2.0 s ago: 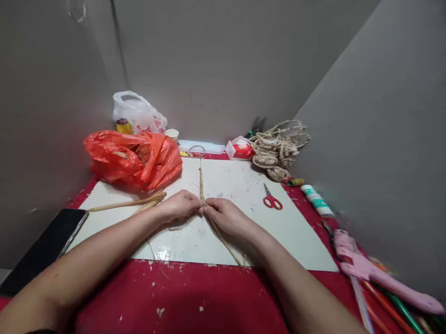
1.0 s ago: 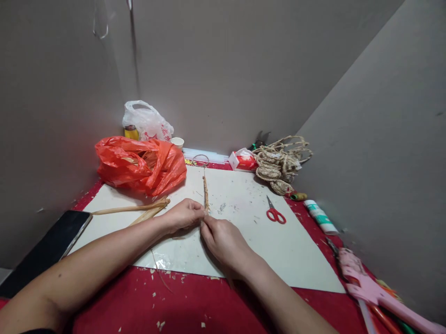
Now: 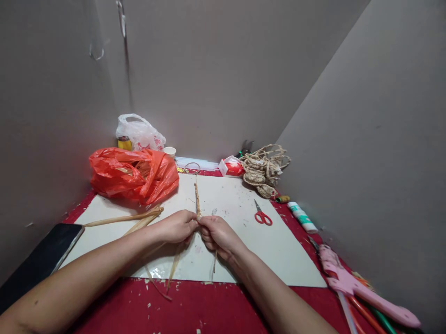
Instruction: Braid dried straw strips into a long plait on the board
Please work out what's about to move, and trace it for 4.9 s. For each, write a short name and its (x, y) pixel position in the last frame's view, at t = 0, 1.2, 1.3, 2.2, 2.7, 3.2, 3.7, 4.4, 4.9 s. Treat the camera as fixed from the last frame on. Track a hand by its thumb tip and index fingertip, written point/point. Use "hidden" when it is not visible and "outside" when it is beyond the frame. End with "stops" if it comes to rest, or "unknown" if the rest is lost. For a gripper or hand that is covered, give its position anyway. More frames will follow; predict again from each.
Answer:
left hand: (199, 226)/(198, 234) (205, 218)/(199, 227) (204, 218)/(198, 226) (204, 216)/(195, 222) (205, 220)/(199, 225) (203, 225)/(198, 232) (210, 238)/(211, 235) (202, 215)/(200, 227) (208, 222)/(204, 229)
right hand: (197, 218)/(208, 230) (201, 223)/(202, 231) (203, 222)/(205, 230) (198, 226)/(201, 239) (210, 210)/(208, 218) (199, 220)/(204, 229) (198, 225)/(202, 231) (202, 225)/(206, 232) (207, 226)/(210, 236)

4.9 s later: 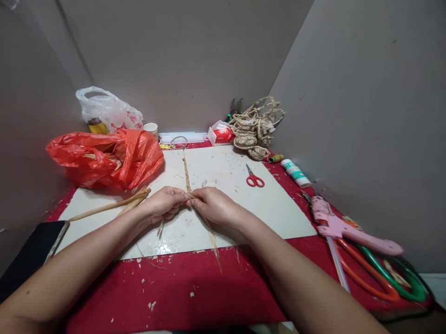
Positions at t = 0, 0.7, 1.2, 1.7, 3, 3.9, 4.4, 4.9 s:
loose dried straw strips: (132, 203) (132, 203) (132, 203) (132, 203) (122, 222) (168, 227) (173, 227) (176, 219)
left hand: (192, 197)/(188, 205) (192, 197)/(182, 205) (192, 199)/(187, 205) (188, 201)/(183, 209) (143, 200)/(139, 193) (188, 204)/(187, 203) (188, 205)/(184, 203) (183, 200)/(177, 196)
right hand: (191, 201)/(195, 210) (191, 211)/(194, 221) (182, 194)/(194, 208) (186, 196)/(200, 203) (187, 197)/(199, 204) (186, 195)/(199, 205) (186, 201)/(203, 204) (187, 200)/(202, 202)

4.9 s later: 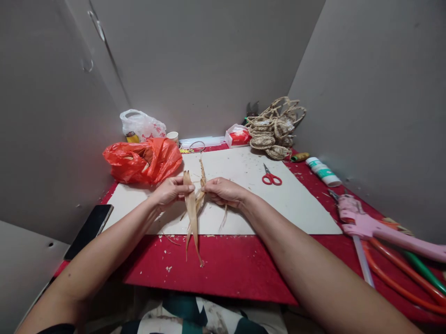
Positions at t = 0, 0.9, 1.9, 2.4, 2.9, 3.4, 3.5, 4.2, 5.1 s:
loose dried straw strips: (191, 206) (147, 202) stops
left hand: (195, 188)/(191, 186) (198, 185)/(195, 191) (201, 191)/(197, 190) (200, 191)/(197, 190) (193, 191)/(194, 192) (192, 193)/(194, 195) (192, 193)/(194, 195) (201, 201)/(203, 198) (203, 192)/(200, 200)
right hand: (200, 191)/(213, 192) (199, 194)/(209, 197) (198, 189)/(210, 197) (197, 189)/(208, 199) (195, 189)/(201, 198) (195, 194)/(200, 197) (195, 194)/(201, 195) (196, 193)/(204, 194) (203, 197)/(204, 202)

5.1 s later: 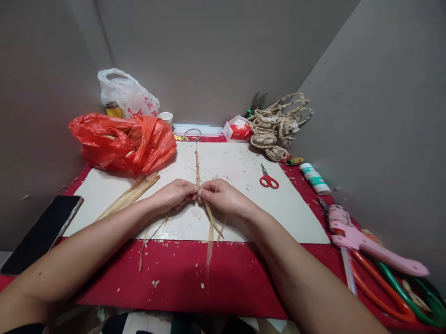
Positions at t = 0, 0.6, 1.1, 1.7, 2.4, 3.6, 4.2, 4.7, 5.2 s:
right hand: (199, 196)/(201, 203) (205, 195)/(207, 204) (199, 201)/(205, 215) (190, 207)/(203, 225) (196, 189)/(209, 202) (198, 195)/(198, 201) (207, 195)/(211, 207) (201, 204)/(203, 213) (196, 220)/(197, 227)

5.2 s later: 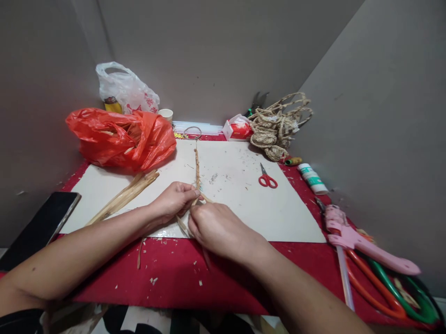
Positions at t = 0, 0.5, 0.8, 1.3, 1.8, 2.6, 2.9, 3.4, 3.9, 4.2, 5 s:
left hand: (203, 193)/(201, 202) (205, 191)/(202, 204) (206, 197)/(203, 205) (193, 201)/(191, 207) (197, 219)/(193, 216) (181, 179)/(180, 177) (201, 193)/(197, 203) (202, 194)/(198, 205) (204, 193)/(193, 202) (204, 195)/(198, 205) (203, 195)/(189, 204)
right hand: (194, 218)/(195, 226) (196, 185)/(202, 202) (194, 191)/(206, 207) (193, 197)/(198, 204) (194, 199)/(198, 203) (196, 193)/(204, 196) (195, 196)/(201, 201) (199, 199)/(197, 208) (201, 199)/(199, 207) (205, 198)/(207, 208) (199, 203)/(199, 210)

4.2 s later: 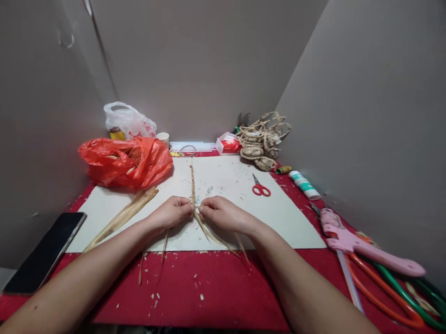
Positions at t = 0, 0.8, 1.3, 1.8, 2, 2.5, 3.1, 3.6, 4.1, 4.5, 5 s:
left hand: (200, 206)/(194, 216) (198, 206)/(186, 216) (199, 207)/(196, 217) (199, 205)/(196, 216) (202, 205)/(199, 225) (199, 212)/(197, 220) (193, 213)/(194, 222) (193, 224)/(192, 220) (190, 214)/(182, 227) (197, 203)/(196, 215) (197, 207)/(198, 219)
right hand: (201, 209)/(203, 220) (196, 215)/(197, 222) (193, 226)/(193, 228) (197, 198)/(200, 209) (191, 205)/(194, 220) (198, 217)/(202, 221) (192, 208)/(201, 219) (189, 208)/(198, 218) (194, 206)/(198, 211) (192, 205)/(197, 214) (198, 212)/(199, 222)

